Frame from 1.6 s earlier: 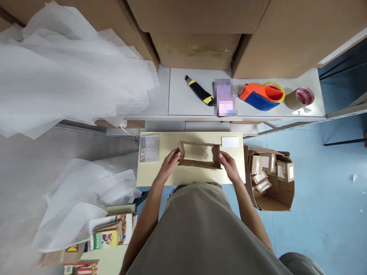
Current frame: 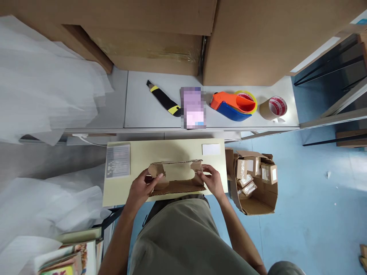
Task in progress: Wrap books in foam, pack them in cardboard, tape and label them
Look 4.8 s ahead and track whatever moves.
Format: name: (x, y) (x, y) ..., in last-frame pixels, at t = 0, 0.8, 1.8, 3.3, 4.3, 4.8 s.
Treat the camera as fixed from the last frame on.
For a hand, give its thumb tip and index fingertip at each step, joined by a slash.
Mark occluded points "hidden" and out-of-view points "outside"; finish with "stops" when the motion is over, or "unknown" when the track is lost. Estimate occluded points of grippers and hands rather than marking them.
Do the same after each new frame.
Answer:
small cardboard box: (175, 177) (174, 176) (182, 166) (186, 172) (185, 171) (182, 169)
left hand: (162, 174)/(157, 174) (161, 179)/(155, 165) (163, 180)/(156, 163) (160, 186)/(161, 182) (160, 183)/(160, 179) (160, 181)/(158, 178)
right hand: (198, 171)/(199, 167) (195, 175)/(192, 165) (188, 183)/(192, 165) (192, 186)/(195, 175) stops

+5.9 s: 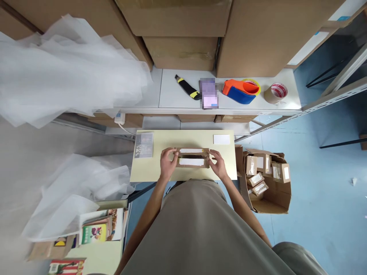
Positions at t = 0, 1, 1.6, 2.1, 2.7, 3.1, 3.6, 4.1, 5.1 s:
small cardboard box: (192, 157) (191, 156) (187, 155) (187, 155) (187, 155) (187, 155) (187, 155) (187, 155) (184, 156)
orange and blue tape dispenser: (241, 91) (241, 94) (195, 156) (166, 164) (169, 174) (167, 176) (164, 178) (165, 177) (167, 160)
left hand: (177, 152)/(177, 151) (209, 141)/(212, 140) (183, 170)/(184, 168) (156, 179)/(157, 175) (136, 169)/(144, 169) (138, 167)/(145, 169) (132, 172)/(145, 173) (148, 168)/(156, 170) (177, 155)/(180, 157)
right hand: (208, 158)/(206, 152) (238, 104)/(242, 96) (190, 167)/(195, 158) (157, 177)/(174, 167) (162, 189)/(174, 172) (161, 190)/(173, 168) (159, 191)/(169, 169) (159, 185)/(174, 177) (165, 165)/(177, 165)

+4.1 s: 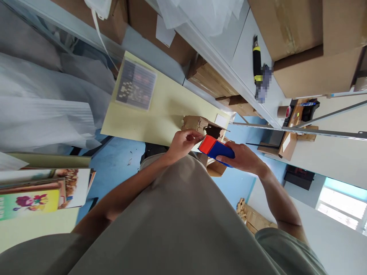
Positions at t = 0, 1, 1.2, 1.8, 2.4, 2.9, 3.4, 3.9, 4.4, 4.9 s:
small cardboard box: (202, 128) (198, 127) (198, 127) (199, 128) (201, 129) (201, 129) (204, 133) (204, 137) (204, 137) (208, 136)
orange and blue tape dispenser: (216, 149) (213, 132) (212, 132) (213, 135) (213, 138) (211, 141) (211, 144) (218, 144) (215, 141) (215, 141)
left hand: (205, 136)/(200, 139) (192, 124)/(192, 126) (191, 124)/(192, 126) (192, 133)/(197, 124) (201, 142)/(201, 129) (198, 140)/(199, 129) (200, 143)/(207, 133) (198, 143)/(201, 134) (199, 142)/(197, 131) (198, 134)/(195, 133)
right hand: (215, 156)/(221, 151) (209, 136)/(223, 140) (208, 136)/(221, 139) (209, 139)/(221, 142) (209, 142)/(221, 145) (209, 144)/(219, 146) (209, 149)/(219, 149) (215, 147)/(225, 149) (214, 144)/(219, 142) (215, 143)/(216, 141)

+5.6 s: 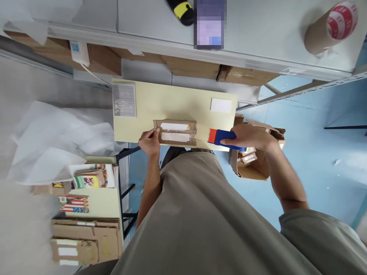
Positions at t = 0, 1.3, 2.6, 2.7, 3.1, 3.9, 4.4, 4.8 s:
small cardboard box: (175, 132) (175, 131) (174, 133) (174, 131) (176, 132) (165, 110) (164, 117) (161, 116)
orange and blue tape dispenser: (224, 138) (214, 130) (275, 17) stops
left hand: (156, 129)/(155, 129) (157, 126)/(152, 122) (158, 129)/(149, 122) (158, 133)/(150, 128) (173, 134)/(161, 132) (145, 127)/(149, 124) (141, 119)/(145, 114) (142, 106)/(142, 102)
right hand: (220, 142)/(235, 145) (211, 134)/(219, 132) (198, 129)/(202, 116) (191, 137)/(197, 127) (182, 133)/(195, 126) (181, 131)/(184, 130) (188, 130)/(188, 126) (176, 112)/(181, 114)

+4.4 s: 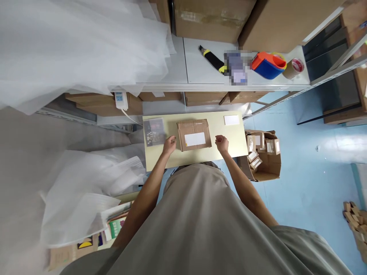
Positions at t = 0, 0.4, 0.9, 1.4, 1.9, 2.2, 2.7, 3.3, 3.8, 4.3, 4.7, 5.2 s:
small cardboard box: (194, 135) (194, 134) (200, 128) (200, 130) (202, 130) (206, 129) (206, 129) (206, 129) (206, 129) (206, 129) (208, 129) (208, 134)
foam-wrapped book: (154, 131) (154, 131) (154, 131) (154, 131) (154, 131) (154, 131) (155, 131) (157, 134) (157, 134) (194, 125) (210, 111) (216, 123)
left hand: (176, 141)/(177, 136) (180, 129)/(177, 126) (188, 135)/(182, 134) (182, 137)/(181, 137) (185, 138)/(184, 138) (188, 135)/(183, 135) (157, 140)/(153, 137) (155, 143)/(152, 140) (153, 133)/(156, 136) (184, 133)/(185, 131) (202, 120)/(200, 116) (204, 127)/(207, 124)
right hand: (216, 141)/(215, 138) (208, 128)/(209, 129) (216, 129)/(214, 133) (221, 128)/(217, 133) (223, 127)/(221, 131) (223, 125)/(221, 125) (164, 134)/(165, 132) (161, 137)/(161, 137) (165, 141)/(166, 139) (204, 134)/(200, 134) (218, 128)/(215, 124) (221, 130)/(219, 125)

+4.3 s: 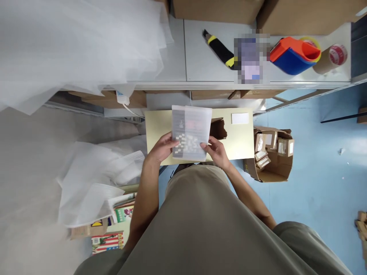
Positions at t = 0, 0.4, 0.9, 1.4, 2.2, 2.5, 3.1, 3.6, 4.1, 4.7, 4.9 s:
small cardboard box: (216, 129) (210, 131) (211, 135) (208, 134) (206, 132) (205, 132) (204, 131) (204, 130) (206, 131) (204, 132) (208, 135)
foam-wrapped book: (191, 133) (211, 117) (218, 128) (215, 129) (213, 135) (208, 131) (208, 131) (208, 131) (208, 131) hidden hidden
left hand: (179, 141)/(183, 135) (201, 126)/(199, 120) (205, 130)/(209, 126) (198, 131)/(202, 126) (202, 137)/(206, 135) (200, 139)/(202, 129) (201, 142)/(194, 129) (193, 135)/(189, 123) (192, 134)/(191, 128) (191, 136)/(188, 132) (195, 136)/(193, 134)
right hand: (201, 144)/(198, 141) (220, 133)/(219, 126) (224, 133)/(223, 126) (224, 134)/(222, 131) (226, 136)/(224, 133) (229, 134)/(227, 131) (215, 132)/(213, 127) (220, 132)/(223, 118) (221, 133)/(219, 122) (220, 132)/(219, 129) (224, 134)/(223, 132)

